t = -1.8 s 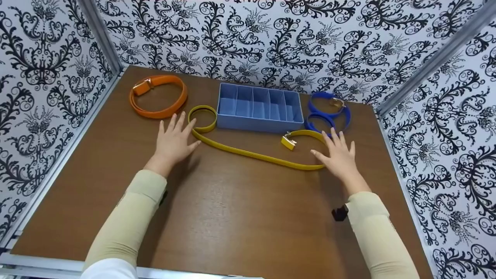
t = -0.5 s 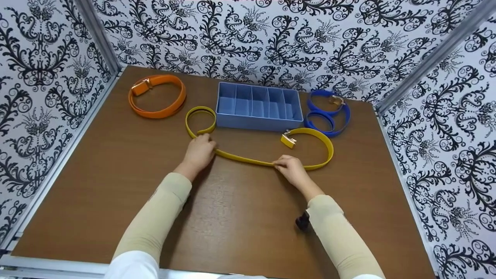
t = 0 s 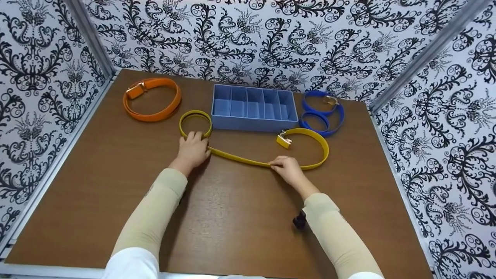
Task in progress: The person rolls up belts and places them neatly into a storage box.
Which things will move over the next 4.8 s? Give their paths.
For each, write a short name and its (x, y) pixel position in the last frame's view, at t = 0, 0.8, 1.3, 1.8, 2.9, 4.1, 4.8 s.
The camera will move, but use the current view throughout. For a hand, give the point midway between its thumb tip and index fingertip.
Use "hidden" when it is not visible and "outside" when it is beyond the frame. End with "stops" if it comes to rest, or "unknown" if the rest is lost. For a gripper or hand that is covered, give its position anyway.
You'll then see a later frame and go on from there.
yellow belt: (253, 162) (259, 163) (260, 160) (263, 159) (295, 154) stops
left hand: (210, 148) (198, 153) (184, 154) (184, 155) (223, 165) (238, 157) (222, 151)
right hand: (271, 167) (292, 167) (304, 164) (310, 161) (260, 162) (245, 165) (248, 174)

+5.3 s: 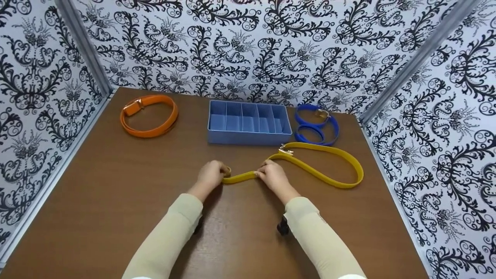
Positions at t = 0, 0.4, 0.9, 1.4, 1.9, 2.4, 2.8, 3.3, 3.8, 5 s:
yellow belt: (296, 161) (296, 161) (297, 162) (298, 164) (292, 161) (287, 158) (286, 158) (286, 158) (287, 159) (311, 191)
left hand: (228, 176) (232, 183) (239, 184) (239, 185) (241, 183) (238, 176) stops
right hand: (257, 175) (254, 171) (254, 170) (254, 167) (245, 177) (240, 177) (239, 179) (242, 183) (238, 182) (237, 182)

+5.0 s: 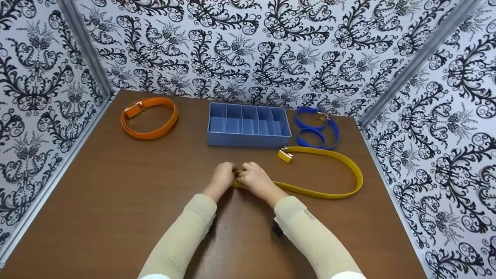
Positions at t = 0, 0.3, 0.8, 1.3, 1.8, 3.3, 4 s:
yellow belt: (310, 193) (311, 198) (320, 200) (309, 197) (318, 198) (298, 182) (296, 187)

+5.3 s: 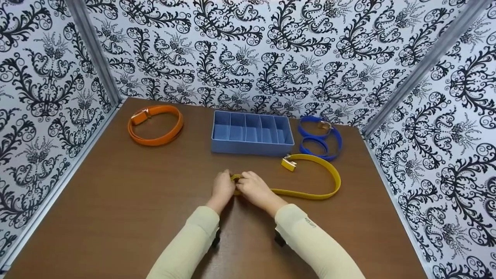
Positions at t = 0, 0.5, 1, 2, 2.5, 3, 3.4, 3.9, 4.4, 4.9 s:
yellow belt: (295, 194) (296, 190) (292, 188) (244, 196) (242, 193) (236, 185) (239, 193) (237, 191) (239, 186) (240, 194)
left hand: (234, 181) (240, 184) (244, 182) (241, 184) (241, 182) (234, 181) (237, 184) (239, 183) (238, 181) (243, 184)

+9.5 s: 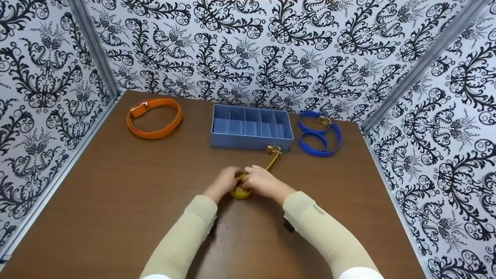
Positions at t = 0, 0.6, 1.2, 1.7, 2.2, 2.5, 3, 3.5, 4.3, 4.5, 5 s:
yellow belt: (241, 189) (240, 183) (240, 188) (241, 183) (242, 187) (242, 183) (243, 186) (242, 186) (241, 184) (242, 186) (241, 175)
left hand: (243, 179) (238, 176) (241, 177) (240, 177) (242, 178) (239, 176) (240, 176) (240, 179) (239, 186) (240, 190) (235, 183)
right hand: (246, 190) (245, 196) (247, 191) (247, 195) (248, 193) (248, 194) (249, 195) (247, 193) (246, 194) (246, 194) (249, 170)

